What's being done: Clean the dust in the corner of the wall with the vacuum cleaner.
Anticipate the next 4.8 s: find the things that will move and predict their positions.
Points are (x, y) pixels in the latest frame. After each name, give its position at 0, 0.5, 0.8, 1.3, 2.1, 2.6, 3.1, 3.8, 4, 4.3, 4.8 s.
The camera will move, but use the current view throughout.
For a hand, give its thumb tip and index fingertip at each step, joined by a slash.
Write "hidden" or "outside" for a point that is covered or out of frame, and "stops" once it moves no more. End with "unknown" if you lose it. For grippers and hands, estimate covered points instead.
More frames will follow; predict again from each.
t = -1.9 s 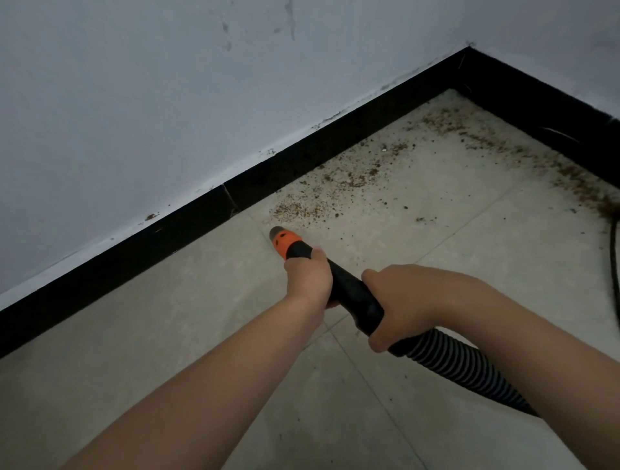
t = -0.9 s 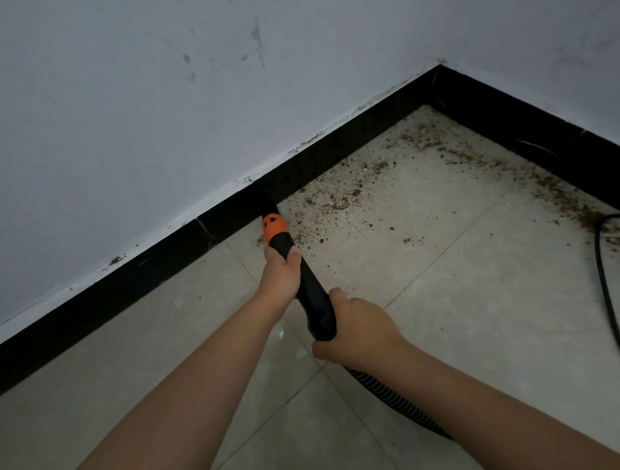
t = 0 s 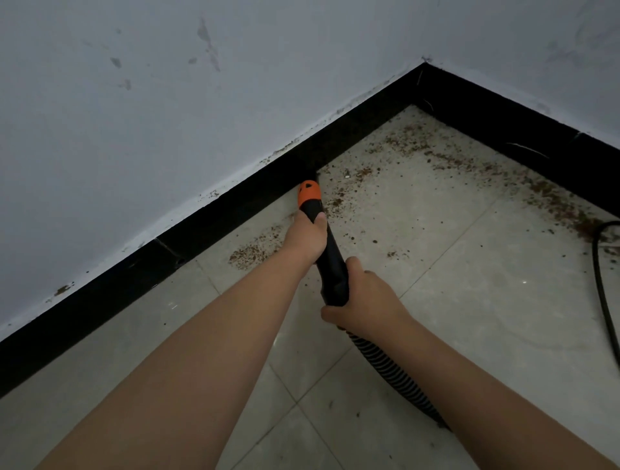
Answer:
black vacuum hose with orange-collared nozzle: (333, 272) (368, 237) (375, 235) (299, 363) outside (235, 405) (285, 345) (340, 274) (349, 257) (369, 240) (394, 222)
left hand: (318, 208)/(301, 208) (360, 183)/(345, 187) (369, 184)/(355, 189) (257, 284)/(250, 294) (128, 421)/(132, 424) (188, 328)/(182, 334) (250, 269)/(246, 280) (335, 223)/(315, 224) (347, 209)/(330, 211) (366, 196)/(354, 198) (385, 174)/(370, 176)
right hand: (319, 308)/(339, 279) (355, 262)/(375, 238) (361, 260)/(382, 237) (287, 422)/(299, 371) outside outside/(232, 424) (269, 397)/(285, 357) (322, 303)/(345, 278) (334, 282)/(357, 260) (355, 261)/(378, 239) (383, 251)/(405, 223)

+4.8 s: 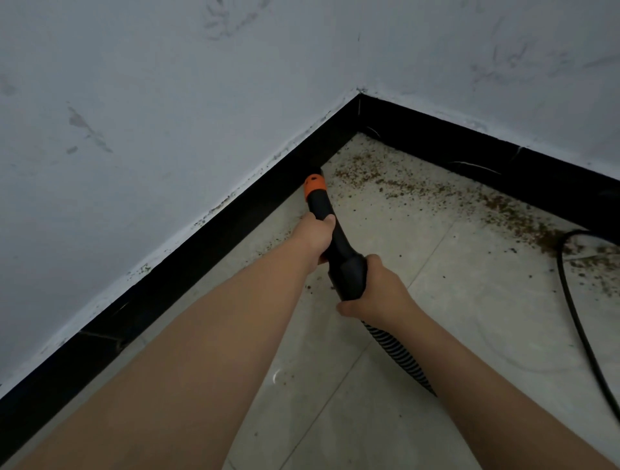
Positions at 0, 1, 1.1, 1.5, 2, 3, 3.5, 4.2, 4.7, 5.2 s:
black vacuum hose with orange-collared nozzle: (346, 266) (268, 389) (276, 380) (329, 291) (351, 294) outside (248, 451) outside outside (279, 450)
left hand: (331, 216)/(319, 217) (233, 307)/(223, 312) (241, 296)/(227, 304) (308, 234)/(291, 236) (319, 231)/(296, 235) (222, 384)/(226, 394) (191, 353)/(196, 361) (186, 404)/(198, 412) (254, 443)/(266, 451) (214, 358)/(216, 369)
right hand: (334, 305)/(354, 270) (256, 463)/(271, 401) (264, 450)/(278, 389) (314, 339)/(334, 295) (344, 342)/(349, 293) outside outside outside outside outside

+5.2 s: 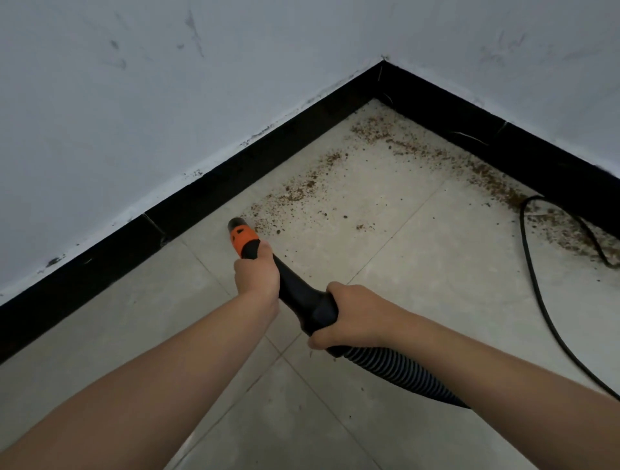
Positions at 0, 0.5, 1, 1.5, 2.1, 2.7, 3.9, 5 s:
black vacuum hose with orange-collared nozzle: (310, 303) (304, 296) (306, 298) (379, 338) (347, 313) (313, 281) (200, 375) (425, 382)
left hand: (260, 241)/(253, 259) (253, 234)/(245, 252) (266, 233)/(258, 250) (318, 266)/(309, 284) (300, 244)/(290, 261) (268, 218)/(256, 235) (134, 317)/(141, 331) (365, 299)/(344, 311)
right hand: (302, 342)/(318, 310) (297, 330)/(312, 299) (295, 333)/(314, 302) (379, 391)/(391, 350) (339, 351)/(360, 320) (304, 309)/(321, 285) (187, 427)/(207, 382) (434, 448)/(429, 413)

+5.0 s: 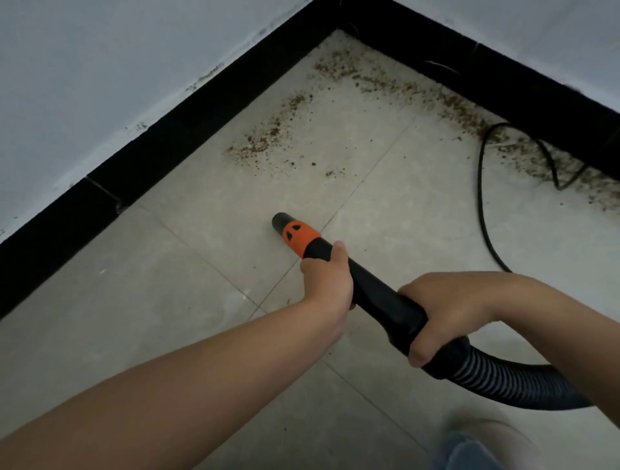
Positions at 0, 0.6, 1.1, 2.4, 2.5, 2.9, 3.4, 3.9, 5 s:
black vacuum hose with orange-collared nozzle: (395, 313) (322, 241) (292, 212) (315, 213) (305, 208) (314, 206) (359, 232) (477, 264) (341, 196)
left hand: (334, 243)/(317, 259) (276, 177)/(270, 197) (252, 144)/(249, 168) (277, 148)/(271, 167) (271, 143)/(266, 161) (268, 144)/(259, 165) (307, 166)/(291, 186) (422, 202)/(392, 220) (303, 136)/(290, 155)
right hand: (402, 368)/(398, 339) (301, 263)/(332, 242) (280, 238)/(306, 211) (306, 239)/(328, 213) (296, 233)/(319, 209) (306, 234)/(322, 205) (353, 264)/(365, 234) (483, 304)/(479, 274) (333, 223)/(347, 201)

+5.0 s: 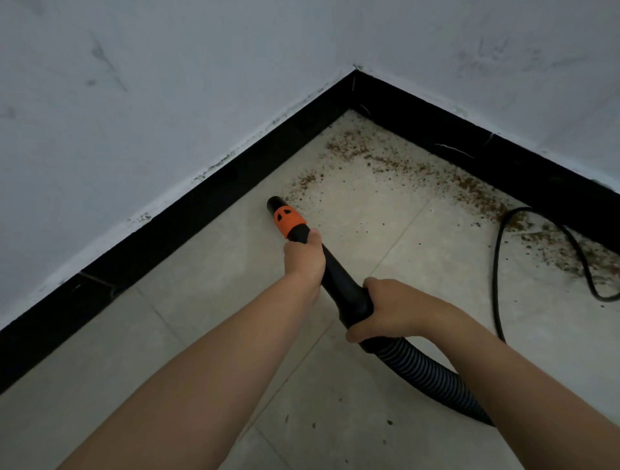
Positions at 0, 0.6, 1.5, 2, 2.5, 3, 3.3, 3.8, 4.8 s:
black vacuum hose with orange-collared nozzle: (350, 297) (332, 279) (347, 280) (334, 257) (397, 280) (493, 341) (504, 349) (455, 339) (441, 370)
left hand: (311, 228)/(296, 241) (301, 208)/(292, 223) (319, 208)/(311, 224) (317, 200)/(301, 210) (372, 220)/(350, 226) (441, 267)/(425, 278) (460, 264)/(431, 273) (397, 271)/(370, 283) (372, 320)/(359, 335)
right hand: (340, 334)/(356, 305) (320, 313)/(344, 284) (334, 317)/(361, 288) (328, 283)/(351, 257) (396, 315)/(417, 281) (503, 391)/(500, 344) (504, 394)/(518, 354) (473, 387)/(461, 341) (499, 428)/(454, 378)

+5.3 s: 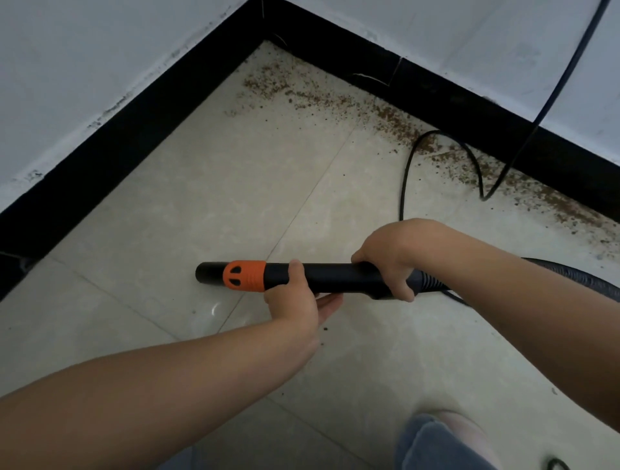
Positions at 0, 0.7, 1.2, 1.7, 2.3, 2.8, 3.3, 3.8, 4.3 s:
black vacuum hose with orange-collared nozzle: (356, 278) (379, 261) (420, 253) (317, 188) (285, 191) (261, 184) (271, 173) (281, 223) (293, 219)
left hand: (302, 259)/(298, 271) (340, 199)/(326, 212) (388, 188)/(369, 203) (284, 128)/(274, 149) (249, 128)/(244, 146) (229, 115)/(227, 134) (242, 111)/(213, 123) (217, 184)/(203, 207) (234, 169)/(226, 192)
right hand: (405, 300)/(367, 279) (381, 304)/(376, 269) (417, 294)/(416, 266) (324, 214)/(328, 202) (275, 215)/(298, 189) (241, 200)/(265, 184) (256, 192)/(268, 171) (283, 248)/(277, 225) (287, 247)/(288, 221)

